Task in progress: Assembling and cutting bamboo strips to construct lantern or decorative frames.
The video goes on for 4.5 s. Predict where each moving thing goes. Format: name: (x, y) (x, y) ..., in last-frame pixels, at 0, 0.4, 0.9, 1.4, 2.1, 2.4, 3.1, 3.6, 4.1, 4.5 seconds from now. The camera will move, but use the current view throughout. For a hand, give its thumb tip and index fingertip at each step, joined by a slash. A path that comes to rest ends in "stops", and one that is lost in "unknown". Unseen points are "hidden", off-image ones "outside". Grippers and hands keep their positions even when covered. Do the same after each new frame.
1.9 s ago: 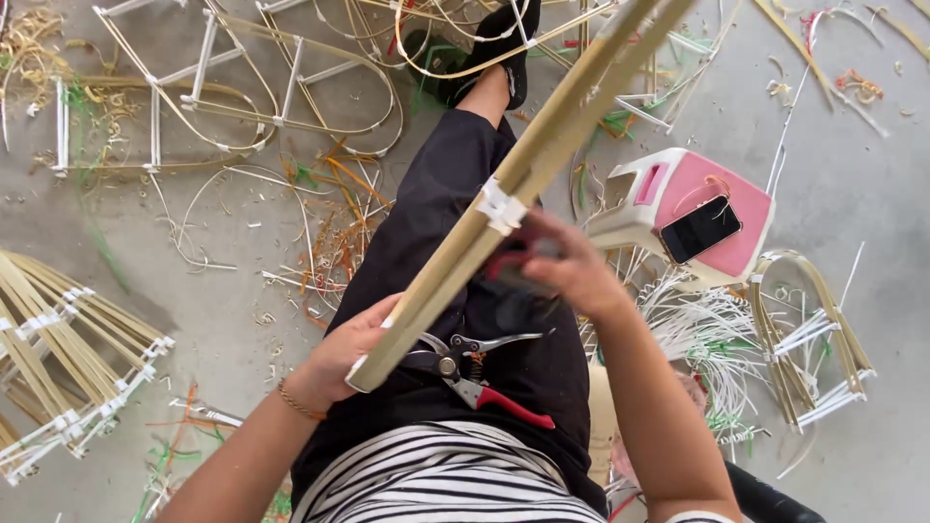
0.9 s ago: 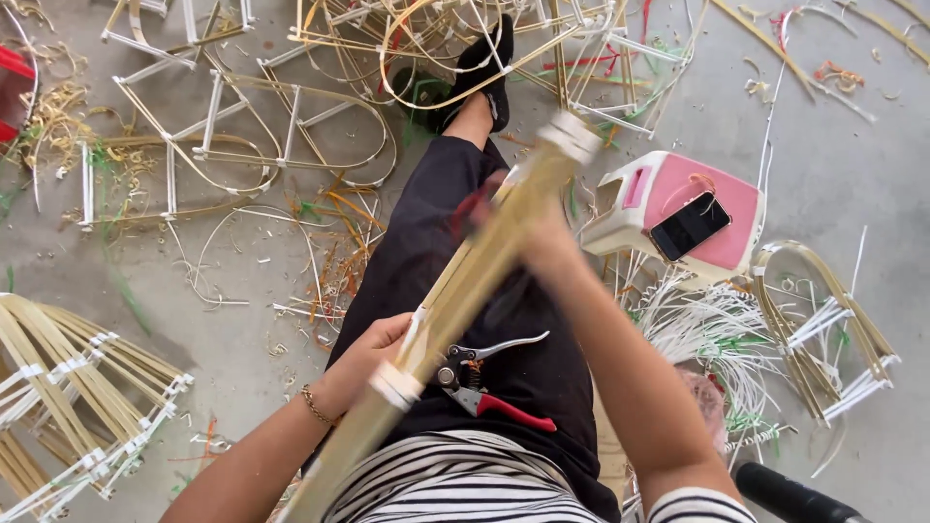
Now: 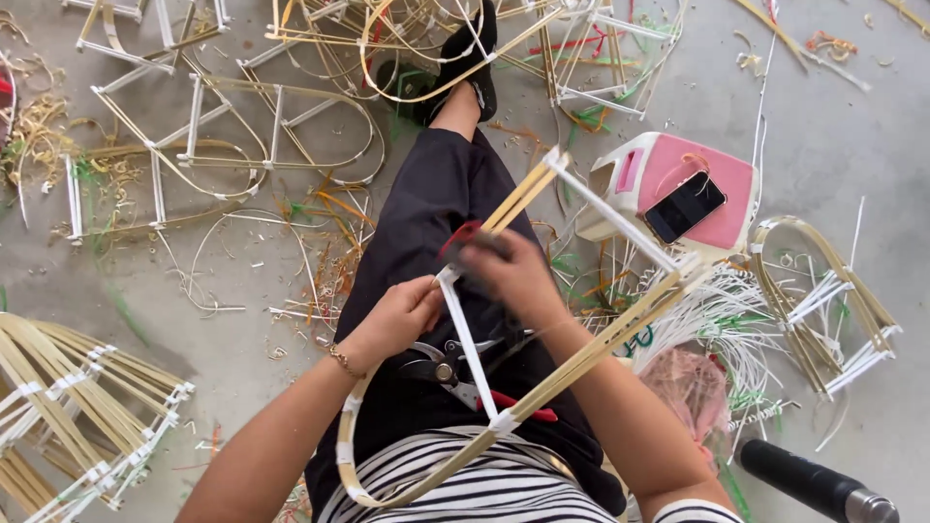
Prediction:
U-shaped bamboo frame with white crossbars: (494, 334) (462, 311) (448, 257) (427, 323) (455, 246) (455, 285) (450, 273) (481, 199) (467, 240) (456, 275)
dark work glove with red cuff: (480, 261) (577, 274) (583, 340) stops
left hand: (443, 300)/(442, 309) (415, 286)/(421, 296) (390, 221)/(387, 200) (433, 386)/(425, 377) (434, 293)/(427, 268) (430, 354)/(421, 347) (433, 333)/(422, 334) (354, 193)/(358, 238) (392, 117)/(381, 34) (358, 89)/(385, 59)
right hand: (471, 252)/(467, 248) (571, 257)/(565, 253) (648, 261)/(648, 246) (608, 251)/(596, 241) (573, 318)/(565, 301) (472, 352)/(467, 323) (453, 341)/(454, 323) (633, 159)/(624, 111) (597, 196)/(571, 161) (588, 277)/(558, 225)

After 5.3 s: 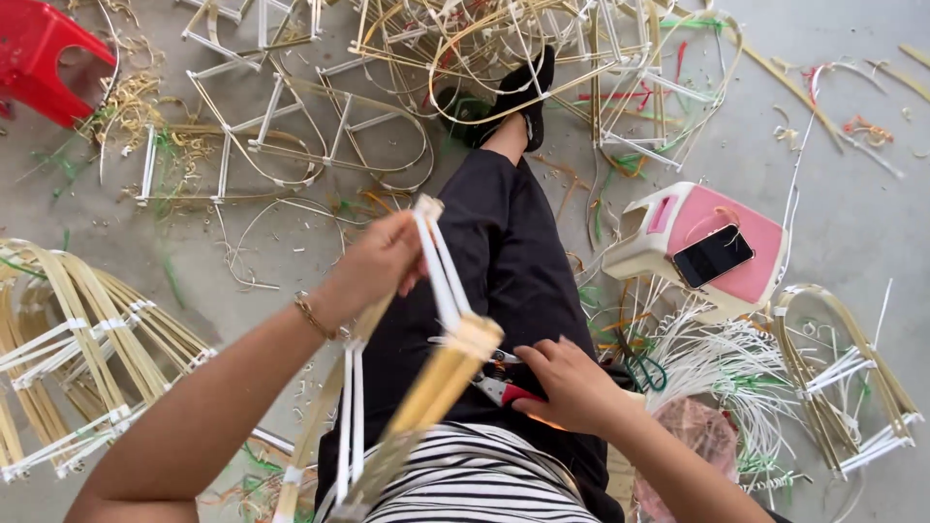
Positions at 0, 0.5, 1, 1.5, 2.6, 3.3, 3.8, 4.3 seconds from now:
U-shaped bamboo frame with white crossbars: (385, 385) (399, 453) (399, 470) (396, 479) (381, 419) (424, 453) (413, 454) (412, 469)
red-handled pruning shears: (501, 381) (548, 380) (522, 385) (525, 386) (536, 330) (576, 286) (549, 374) (542, 374)
left hand: (423, 227)/(431, 245) (458, 329)/(480, 323) (464, 333)/(475, 333) (461, 338)/(471, 343) (423, 267)/(439, 257) (503, 325)/(512, 323) (482, 328)/(506, 312) (481, 342)/(504, 328)
right hand: (521, 411)/(519, 346) (544, 445)/(534, 392) (532, 455)/(518, 357) (534, 459)/(518, 360) (522, 378)/(516, 337) (543, 352)/(542, 299) (551, 442)/(543, 346) (549, 440)/(538, 344)

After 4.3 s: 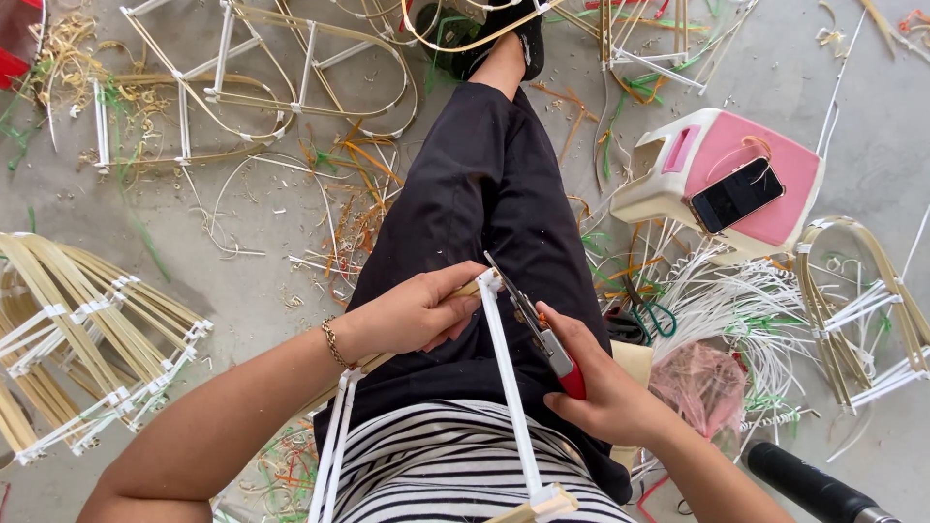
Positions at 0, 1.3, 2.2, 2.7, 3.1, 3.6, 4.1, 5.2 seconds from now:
U-shaped bamboo frame with white crossbars: (407, 436) (417, 180) outside hidden hidden hidden hidden hidden
red-handled pruning shears: (543, 334) (475, 323) stops
bundle of U-shaped bamboo frames: (84, 341) (84, 341) (84, 341) (84, 341) (84, 341) outside (259, 235) (392, 169)
green plastic tie: hidden outside outside outside outside (17, 290) hidden (178, 265)
left hand: (476, 303)/(502, 287) outside (256, 217)/(277, 216) (398, 361)/(392, 366) (242, 331)/(203, 324) (243, 318)/(232, 324) (312, 264)/(307, 243) (320, 275)/(301, 282)
right hand: (550, 401)/(539, 303) (534, 288)/(502, 247) outside/(571, 1) (546, 206)/(550, 173) (552, 188)/(553, 160) (535, 216)/(538, 188) (630, 252)/(638, 235) (678, 318)/(676, 307)

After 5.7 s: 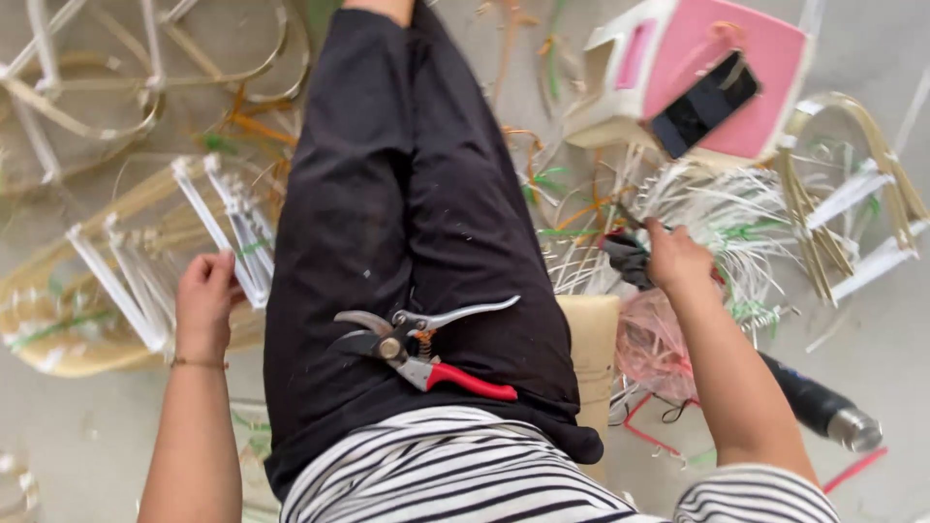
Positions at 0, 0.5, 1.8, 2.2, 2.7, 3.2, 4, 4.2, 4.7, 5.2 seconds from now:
dark work glove with red cuff: (628, 259) (639, 227) hidden (636, 232) stops
green-handled scissors: (639, 225) (675, 194) (556, 237) (275, 257) (274, 274) (495, 190) (603, 196) (522, 244) (176, 395) (237, 348)
bundle of U-shaped bamboo frames: (138, 276) (161, 263) (120, 265) (106, 295) (120, 298) (206, 258) (92, 268) outside outside (147, 298)
green plastic tie: (58, 328) (94, 294) (21, 317) outside outside (23, 285) outside outside (64, 413) (70, 197)
left hand: (227, 253)/(234, 267) (263, 274)/(267, 282) (193, 270)/(199, 279) (206, 284)/(218, 300) (194, 283)/(212, 294) (48, 273)/(47, 273) outside outside outside/(62, 373) (84, 252)/(57, 199)
right hand: (666, 243)/(656, 208) (665, 228)/(670, 181) (522, 249)/(523, 196) (303, 275)/(262, 237) (294, 273)/(294, 246) (484, 213)/(472, 162) (596, 227)/(587, 190) (507, 262)/(474, 197) (247, 383)/(175, 317) (271, 345)/(263, 289)

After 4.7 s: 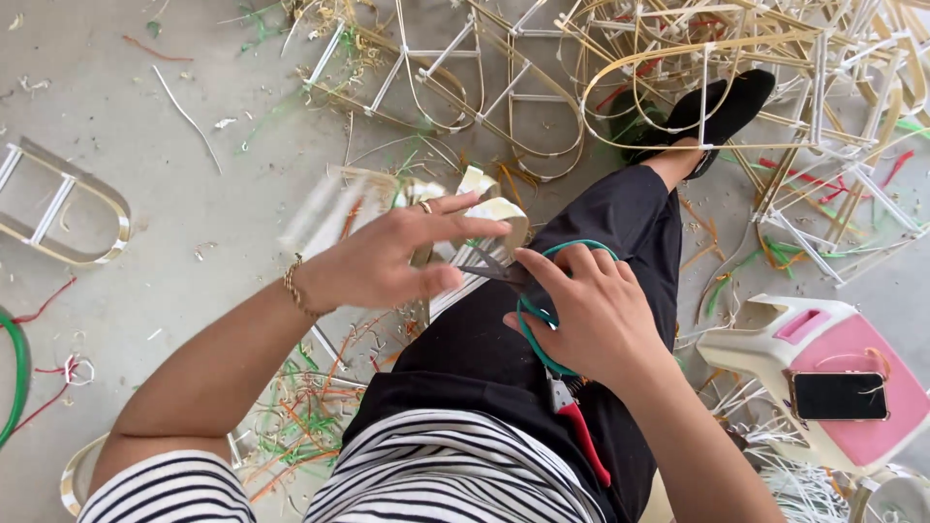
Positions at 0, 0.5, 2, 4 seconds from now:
green-handled scissors: (535, 288) (512, 294) hidden outside
bundle of U-shaped bamboo frames: (414, 240) (447, 219) stops
green plastic tie: (468, 250) (458, 152) (382, 211) (388, 290)
left hand: (460, 292)/(501, 232) (468, 183)/(461, 149) (383, 228)/(376, 245) (354, 232)/(351, 211)
right hand: (510, 317)/(522, 250) (498, 310)/(518, 276) (737, 481)/(730, 487) (654, 404)/(653, 378)

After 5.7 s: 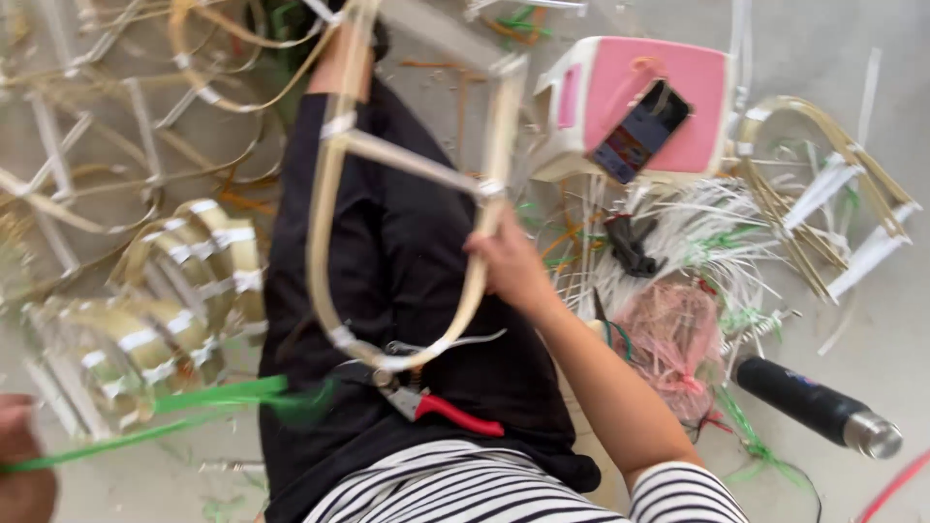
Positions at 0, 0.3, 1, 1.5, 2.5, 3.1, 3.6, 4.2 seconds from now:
red-handled pruning shears: (407, 386) (407, 386) (407, 386) (407, 386) (407, 386) (437, 353) (461, 300) (467, 262)
U-shaped bamboo frame with white crossbars: (414, 163) (499, 107) (366, 234) (335, 287) (147, 242) (300, 346) (412, 415) (331, 295)
right hand: (475, 242)/(483, 210) (539, 194)/(546, 171) (457, 311)/(495, 230) (421, 405)/(446, 302) (432, 352)/(417, 294) (474, 380)/(460, 314) (472, 366)/(469, 334) (466, 302)/(445, 275)

